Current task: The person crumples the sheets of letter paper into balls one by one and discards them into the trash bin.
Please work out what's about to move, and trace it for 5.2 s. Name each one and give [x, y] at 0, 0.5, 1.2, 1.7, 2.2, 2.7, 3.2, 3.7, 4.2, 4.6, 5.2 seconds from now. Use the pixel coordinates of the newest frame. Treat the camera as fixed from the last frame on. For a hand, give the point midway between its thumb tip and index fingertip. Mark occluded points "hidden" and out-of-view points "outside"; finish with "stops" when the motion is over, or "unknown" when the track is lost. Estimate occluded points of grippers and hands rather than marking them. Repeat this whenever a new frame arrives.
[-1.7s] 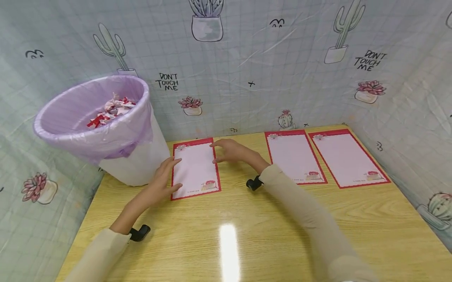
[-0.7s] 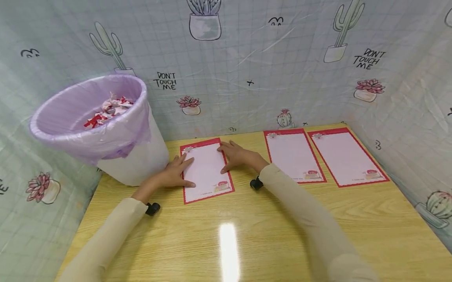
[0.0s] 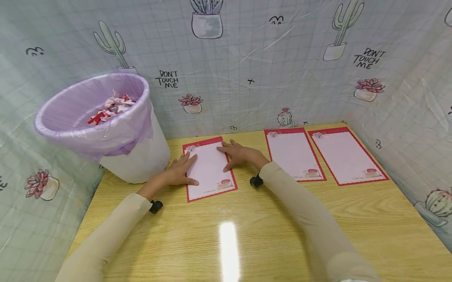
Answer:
red-bordered letter paper: [209, 168] [209, 168] [210, 169] [214, 170] [216, 148] [210, 130] [206, 131] [210, 121] [215, 126] [215, 139] [215, 141]
left hand: [196, 169] [196, 168] [198, 166] [203, 162] [203, 143] [194, 132] [196, 133] [207, 134] [206, 132] [201, 132] [209, 139]

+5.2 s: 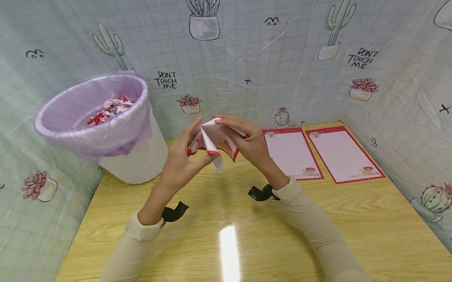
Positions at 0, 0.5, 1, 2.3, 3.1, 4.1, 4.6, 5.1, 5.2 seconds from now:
red-bordered letter paper: [213, 140] [217, 146] [220, 147] [222, 131] [220, 133] [227, 139] [221, 142] stops
left hand: [207, 139] [195, 134] [212, 138] [214, 135] [212, 130] [219, 138] [222, 142] [221, 138] [221, 136]
right hand: [218, 127] [221, 126] [214, 131] [222, 125] [223, 131] [230, 136] [224, 144] [225, 144] [229, 141]

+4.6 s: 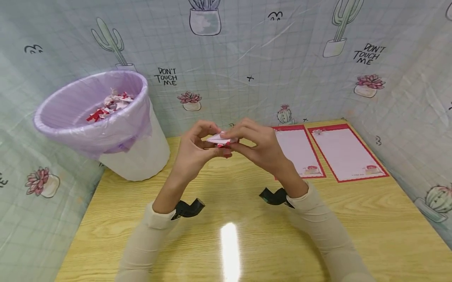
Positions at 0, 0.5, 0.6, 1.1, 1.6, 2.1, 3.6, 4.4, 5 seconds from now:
red-bordered letter paper: [221, 140] [222, 139] [223, 137] [222, 137] [225, 130] [220, 130] [223, 125] [236, 153] [234, 155]
left hand: [222, 140] [221, 136] [222, 134] [215, 133] [217, 130] [218, 127] [223, 123] [229, 154] [230, 160]
right hand: [224, 143] [225, 143] [229, 139] [224, 140] [224, 133] [223, 131] [227, 127] [239, 152] [236, 151]

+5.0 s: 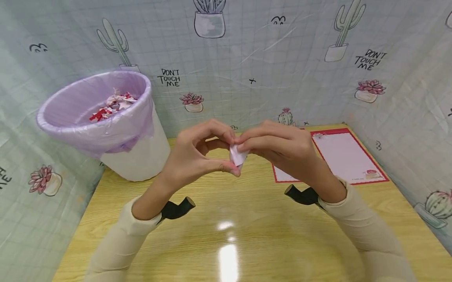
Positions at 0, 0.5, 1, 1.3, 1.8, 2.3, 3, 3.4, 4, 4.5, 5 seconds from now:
red-bordered letter paper: [238, 155] [236, 124] [239, 140] [239, 141] [238, 124] [240, 131] [237, 120] [236, 116] [234, 110] [240, 116] [232, 120]
left hand: [234, 160] [235, 129] [231, 137] [232, 142] [231, 127] [234, 131] [243, 116] [233, 107] [226, 102] [229, 113] [220, 116]
right hand: [240, 152] [236, 120] [245, 136] [243, 146] [237, 130] [241, 129] [243, 121] [235, 123] [232, 112] [234, 119] [226, 123]

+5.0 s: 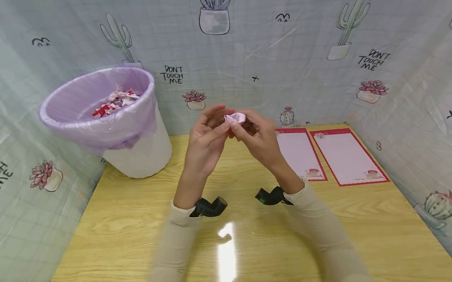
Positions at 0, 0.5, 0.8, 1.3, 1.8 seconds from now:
left hand: [225, 115] [132, 131] [46, 126] [46, 113] unknown

